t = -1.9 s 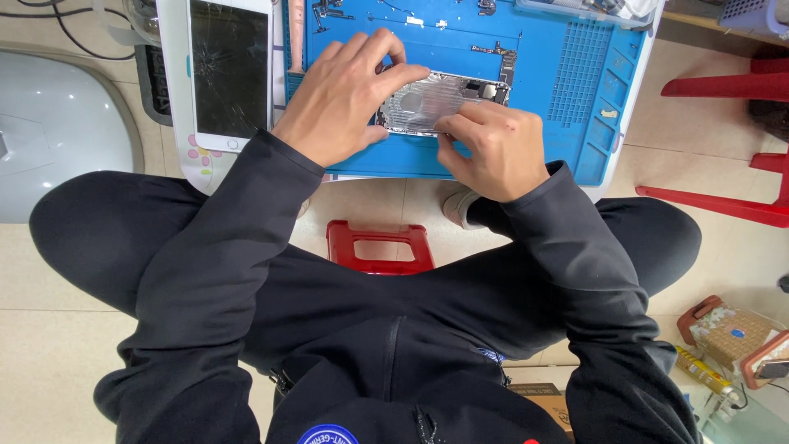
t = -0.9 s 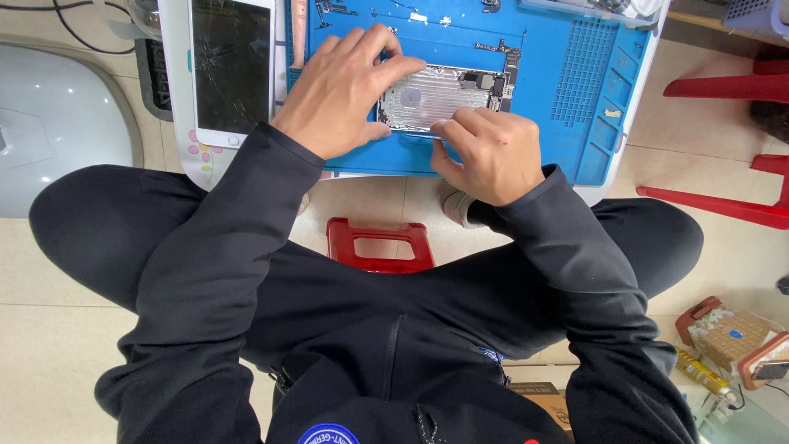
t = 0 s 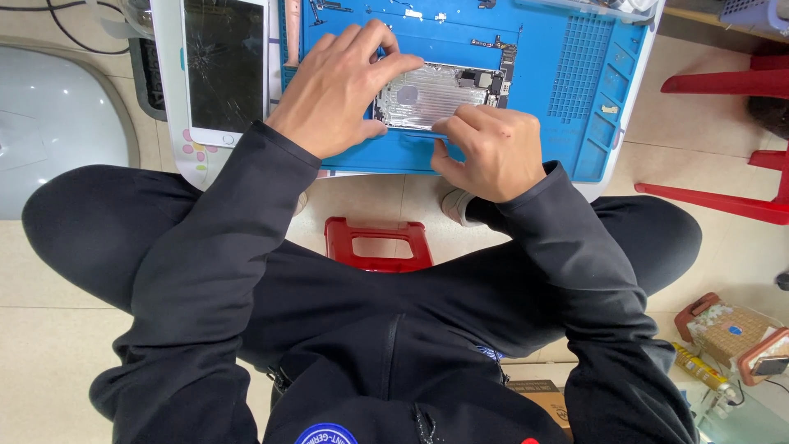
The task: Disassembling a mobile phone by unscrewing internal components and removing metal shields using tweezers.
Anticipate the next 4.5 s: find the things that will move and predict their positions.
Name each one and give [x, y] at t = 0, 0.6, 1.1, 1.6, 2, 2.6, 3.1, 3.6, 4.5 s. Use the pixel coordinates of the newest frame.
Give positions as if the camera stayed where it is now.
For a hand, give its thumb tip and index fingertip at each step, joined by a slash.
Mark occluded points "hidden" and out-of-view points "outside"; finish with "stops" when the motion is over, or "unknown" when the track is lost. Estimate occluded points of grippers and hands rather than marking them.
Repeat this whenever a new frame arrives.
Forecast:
curved metal tweezers: hidden hidden hidden [579, 75] [561, 101] [557, 96] [556, 102] [554, 109] [554, 109]
thin black bracket strip: hidden hidden hidden hidden hidden hidden [411, 93] [410, 117] [404, 113]
left hand: [385, 119]/[413, 58] [386, 119]/[412, 58] [386, 121]/[411, 57] [381, 78]/[385, 26] outside outside [398, 88]/[390, 93] [396, 105]/[388, 116] [387, 107]/[387, 111]
right hand: [442, 136]/[445, 134] [443, 134]/[444, 132] [458, 120]/[456, 116] [569, 68]/[576, 65] [561, 104]/[566, 101] [556, 105]/[565, 107] [528, 86]/[519, 78] [426, 114]/[421, 113] [421, 107]/[425, 112]

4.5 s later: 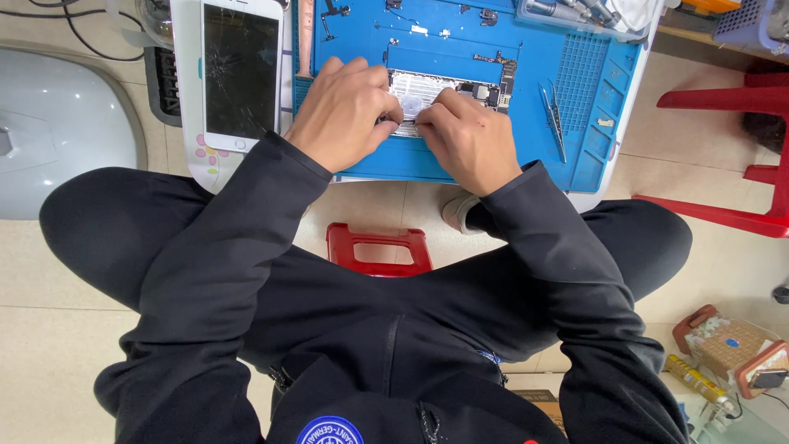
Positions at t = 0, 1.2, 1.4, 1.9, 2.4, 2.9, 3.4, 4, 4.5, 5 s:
right hand: [426, 116]/[429, 122] [413, 120]/[420, 124] [412, 122]/[420, 124] [412, 123]/[419, 125] [416, 124]/[418, 127] [421, 133]/[419, 135] [419, 132]/[419, 133] [416, 129]/[410, 132] [418, 128]/[417, 133] [426, 131]/[422, 134]

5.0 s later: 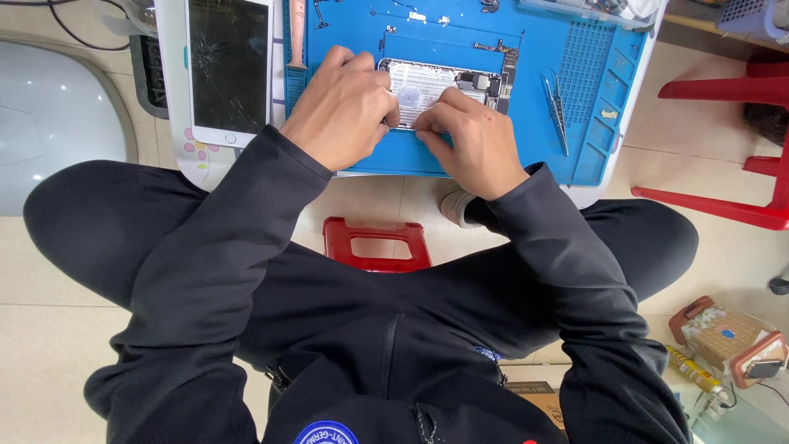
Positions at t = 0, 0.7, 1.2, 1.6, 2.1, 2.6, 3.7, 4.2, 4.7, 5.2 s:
silver phone rear housing: [439, 95] [439, 99] [447, 103] [448, 104] [448, 103] [454, 87] [448, 80] stops
curved metal tweezers: [557, 112] [557, 112] [557, 112] [557, 112] [557, 112] [557, 112] [557, 112] [566, 107] [625, 141] [636, 123]
left hand: [390, 119]/[385, 120] [397, 115]/[420, 57] [413, 117]/[428, 75] [407, 116]/[419, 79] [409, 123]/[419, 84] [401, 93]/[419, 71] [405, 93]/[417, 71] [406, 89]/[420, 64] [409, 92]/[423, 66] [403, 88]/[421, 67]
right hand: [425, 125]/[422, 128] [430, 128]/[421, 128] [430, 126]/[420, 130] [432, 126]/[422, 132] [435, 124]/[422, 133] [436, 101]/[437, 112] [530, 99]/[529, 100] [555, 114]/[563, 119] [637, 134]/[615, 106] [594, 100]/[598, 102]

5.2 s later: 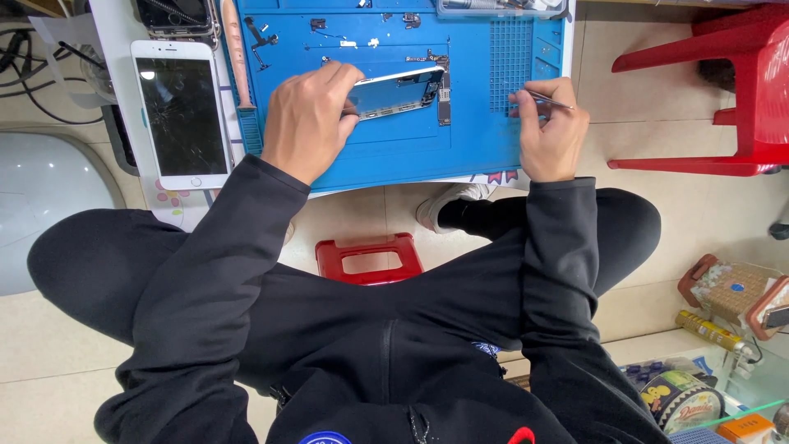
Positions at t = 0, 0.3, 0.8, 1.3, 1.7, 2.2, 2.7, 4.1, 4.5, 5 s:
curved metal tweezers: [546, 102] [531, 104] [529, 106] [525, 106] [524, 102] [520, 103] [518, 104] [390, 125] stops
right hand: [522, 89]/[527, 89] [511, 95]/[512, 93] [510, 97]/[510, 93] [508, 98]/[507, 94] [509, 95]/[510, 93] [507, 92]/[508, 89] [508, 93]/[506, 92] [389, 122]/[385, 118] stops

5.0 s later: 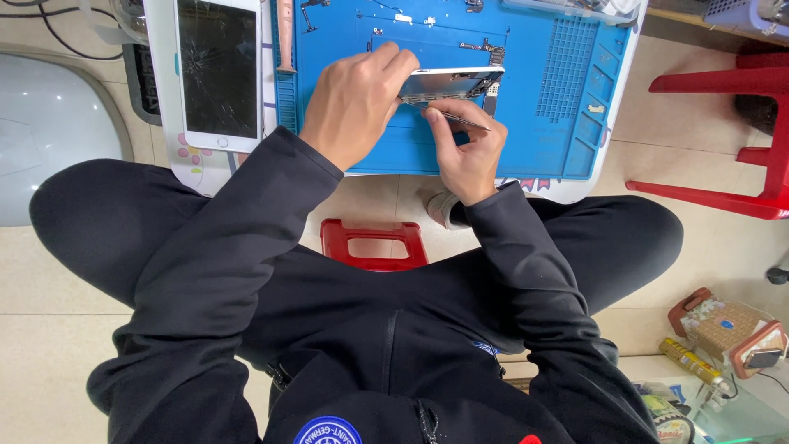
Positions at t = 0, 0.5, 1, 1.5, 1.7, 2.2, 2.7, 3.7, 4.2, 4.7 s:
silver phone rear housing: [443, 85] [443, 84] [443, 84] [443, 85] [443, 84] [442, 84] [444, 83] [443, 72] [441, 73] [430, 73]
curved metal tweezers: [451, 116] [454, 116] [454, 117] [455, 118] [460, 121] [553, 136] [527, 139] [565, 122] stops
silver precision screwdriver: hidden hidden hidden hidden hidden hidden hidden outside outside [480, 52]
left hand: [387, 87]/[404, 74] [392, 90]/[406, 73] [389, 87]/[404, 75] [388, 87]/[403, 74] [390, 86]/[404, 74] [385, 77]/[405, 73] [391, 80]/[408, 71] [398, 83]/[417, 40] [398, 85]/[410, 27] [398, 90]/[404, 49]
right hand: [432, 111]/[429, 107] [432, 111]/[430, 107] [431, 111]/[429, 107] [432, 112]/[429, 109] [440, 112]/[437, 113] [537, 116]/[541, 102] [505, 153]/[513, 118] outside outside [460, 49]/[459, 56]

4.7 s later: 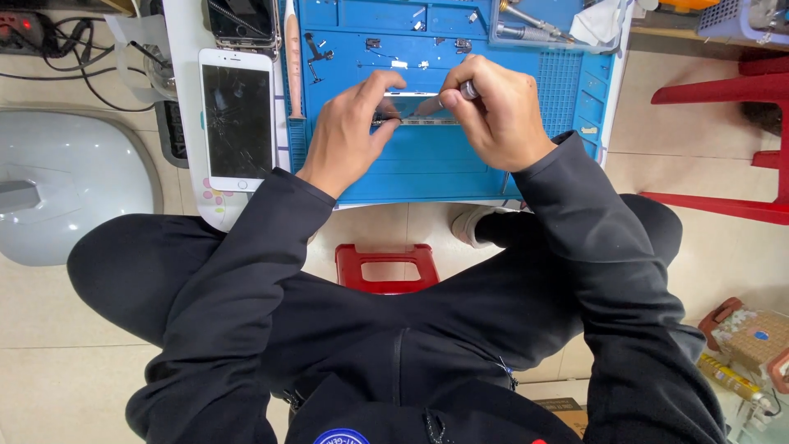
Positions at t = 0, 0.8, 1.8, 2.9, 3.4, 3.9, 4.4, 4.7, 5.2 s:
silver phone rear housing: [425, 109] [409, 105] [403, 105] [402, 106] [397, 106] stops
silver precision screwdriver: [467, 90] [434, 97] [435, 97] [435, 97] [420, 95] hidden hidden hidden hidden
left hand: [397, 124]/[400, 90] [398, 120]/[396, 91] [398, 120]/[394, 91] [397, 122]/[393, 93] [394, 118]/[392, 93] [391, 116]/[392, 63] [391, 116]/[391, 82] [393, 116]/[390, 77] [395, 114]/[395, 56]
right hand: [449, 89]/[449, 94] [415, 94]/[427, 98] [413, 96]/[426, 97] [413, 97]/[425, 98] [404, 91]/[409, 91] [389, 83]/[390, 76] [393, 83]/[393, 79] [392, 77]/[391, 79] [396, 72]/[394, 72]

